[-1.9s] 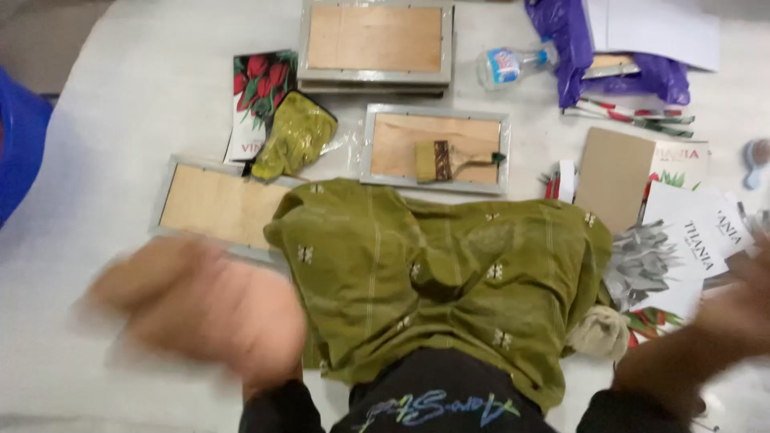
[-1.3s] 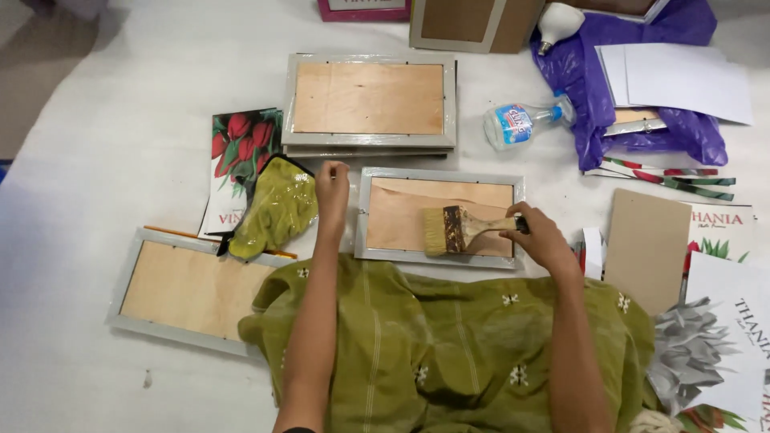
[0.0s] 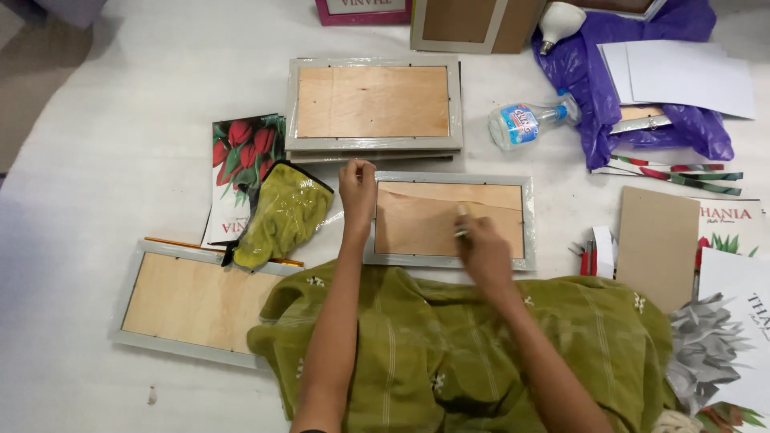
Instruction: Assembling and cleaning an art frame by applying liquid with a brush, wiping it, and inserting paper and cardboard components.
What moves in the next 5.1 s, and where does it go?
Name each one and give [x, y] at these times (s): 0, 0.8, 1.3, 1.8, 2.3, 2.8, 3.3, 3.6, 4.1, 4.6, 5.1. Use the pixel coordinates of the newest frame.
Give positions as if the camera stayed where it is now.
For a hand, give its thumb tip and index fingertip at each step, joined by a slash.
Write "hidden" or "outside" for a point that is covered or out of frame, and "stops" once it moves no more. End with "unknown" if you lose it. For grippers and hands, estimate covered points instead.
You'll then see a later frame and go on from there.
wide paintbrush with green-tipped wooden handle: [463, 229] [505, 191] [469, 190] [416, 243] [521, 253] [428, 262] [543, 267] [517, 203] [438, 236] [520, 218] [461, 197]
right hand: [463, 235]/[460, 225] [495, 193]/[499, 195] [466, 183]/[472, 187] [414, 248]/[411, 243] [511, 253]/[515, 248] [423, 267]/[419, 259] [530, 266]/[529, 260] [503, 200]/[505, 198] [433, 238]/[429, 227] [509, 222]/[508, 213] [456, 192]/[461, 192]

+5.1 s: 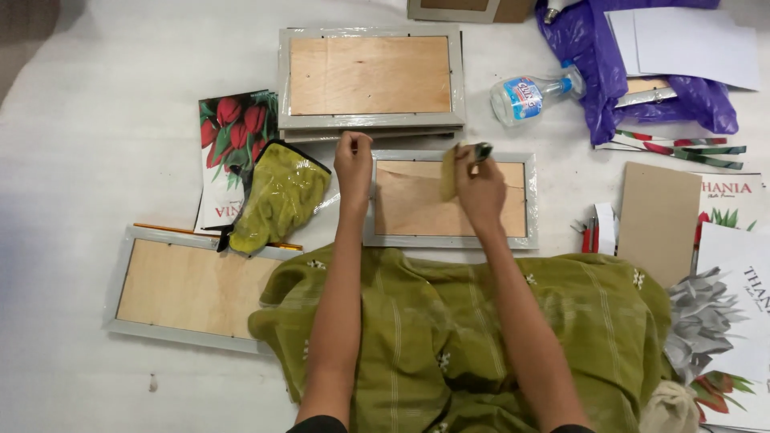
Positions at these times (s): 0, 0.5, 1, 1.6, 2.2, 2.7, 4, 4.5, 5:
wide paintbrush with green-tipped wooden handle: [462, 167] [430, 230] [403, 187] [423, 224] [588, 164] [571, 187] stops
cracked plywood backing board: [449, 198] [449, 198] [449, 198] [449, 198] [449, 198] [449, 198] [461, 210] [472, 190] [235, 95]
left hand: [367, 142]/[372, 144] [368, 142]/[372, 144] [363, 141]/[367, 143] [359, 139]/[365, 142] [375, 145]/[375, 149] [391, 161]/[387, 164] [518, 222]/[525, 206] [451, 201]/[481, 189] [131, 182]/[141, 182]
right hand: [456, 162]/[461, 162] [438, 237]/[433, 233] [402, 194]/[403, 178] [425, 222]/[429, 212] [580, 171]/[597, 163] [518, 177]/[526, 173] [529, 185]/[517, 189] [520, 175]/[513, 182] [509, 172]/[508, 174]

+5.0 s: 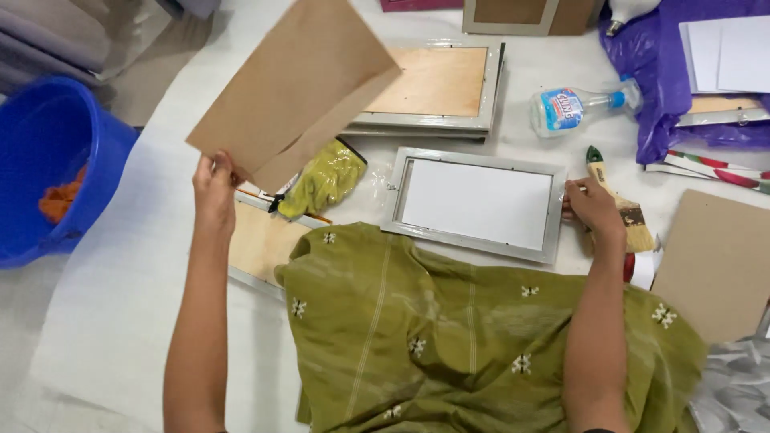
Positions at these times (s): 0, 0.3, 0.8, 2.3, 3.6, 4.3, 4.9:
cracked plywood backing board: [296, 91] [327, 80] [412, 67] [419, 69] stops
white paper insert sheet: [475, 203] [475, 203] [475, 203] [469, 184] [480, 150] outside outside
left hand: [221, 151]/[228, 152] [277, 136]/[284, 140] [347, 88]/[330, 98] [410, 165]/[413, 162] [394, 156]/[394, 147] [418, 176]/[414, 166] [437, 212]/[427, 183]
right hand: [562, 186]/[564, 189] [571, 186]/[573, 188] [565, 184]/[565, 187] [561, 182]/[565, 184] [595, 144]/[564, 140] outside outside

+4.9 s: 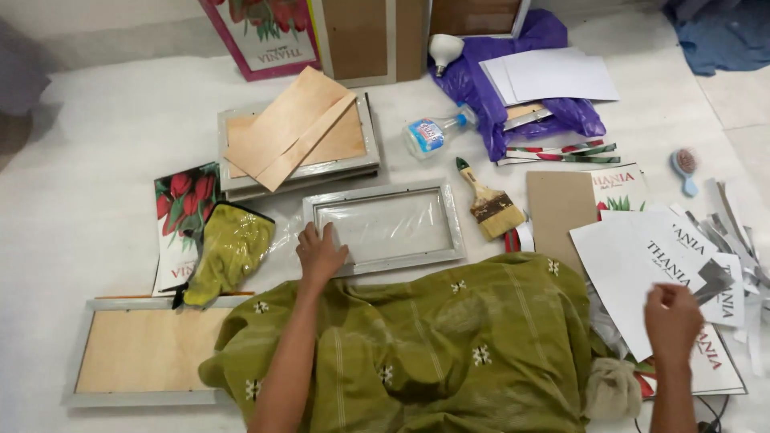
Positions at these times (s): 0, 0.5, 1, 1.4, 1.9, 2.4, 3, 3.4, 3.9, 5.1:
wide paintbrush with green-tipped wooden handle: [488, 204] [489, 209] [428, 199] [330, 226] [434, 206] [339, 209] [439, 193] [321, 216] [366, 239] [444, 200]
left hand: [345, 248]/[327, 225] [337, 244]/[303, 228] [335, 243]/[304, 231] [317, 245]/[308, 229] [312, 243]/[309, 229] [311, 242]/[312, 237] [314, 240]/[302, 222] [311, 237]/[307, 223] [304, 233]/[310, 230] [313, 236]/[308, 221]
right hand: [655, 295]/[658, 293] [477, 204]/[492, 188] [415, 207]/[427, 204] [327, 222]/[324, 219] [429, 197]/[434, 195] [339, 217]/[340, 210] [424, 199]/[431, 199] [325, 230]/[316, 216] [366, 242]/[369, 241] [439, 190]/[443, 187]

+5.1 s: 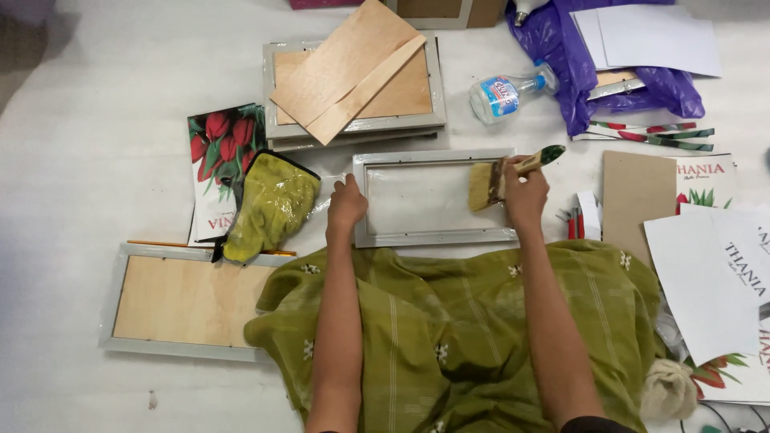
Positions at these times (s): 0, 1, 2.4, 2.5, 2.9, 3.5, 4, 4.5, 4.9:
wide paintbrush with green-tipped wooden handle: [508, 177] [392, 190] [511, 168] [460, 168] [396, 163] [427, 173] [373, 228] [451, 191] [444, 241]
left hand: [355, 198]/[349, 181] [352, 198]/[353, 189] [350, 194]/[354, 191] [351, 194]/[354, 190] [350, 197]/[351, 192] [351, 198]/[352, 192] [339, 193]/[327, 178] [341, 177]/[336, 174] [356, 182]/[349, 178]
right hand: [505, 165]/[507, 161] [394, 185]/[392, 182] [499, 166]/[501, 159] [453, 177]/[455, 158] [391, 161]/[392, 156] [418, 177]/[422, 174] [382, 236]/[367, 223] [442, 194]/[437, 188] [446, 242]/[443, 239]

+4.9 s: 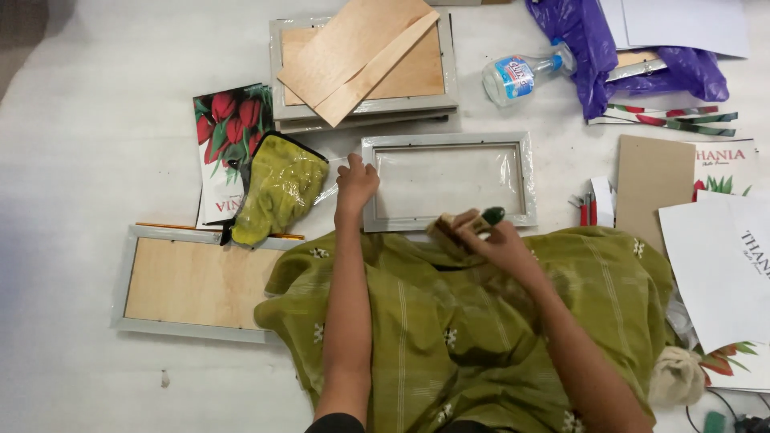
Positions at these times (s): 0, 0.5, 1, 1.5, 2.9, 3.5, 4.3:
wide paintbrush with green-tipped wooden handle: [460, 229] [468, 222] [542, 195] [582, 177] [452, 159] [410, 142] [390, 210]
left hand: [369, 167]/[362, 163] [373, 166]/[363, 163] [375, 166]/[363, 164] [378, 167]/[364, 164] [368, 174]/[363, 166] [361, 172]/[350, 151] [342, 149]/[334, 124]
right hand: [463, 229]/[459, 226] [473, 227]/[469, 220] [555, 190]/[553, 186] [576, 182]/[574, 176] [450, 156]/[446, 152] [406, 146]/[399, 138] [391, 212]/[386, 206]

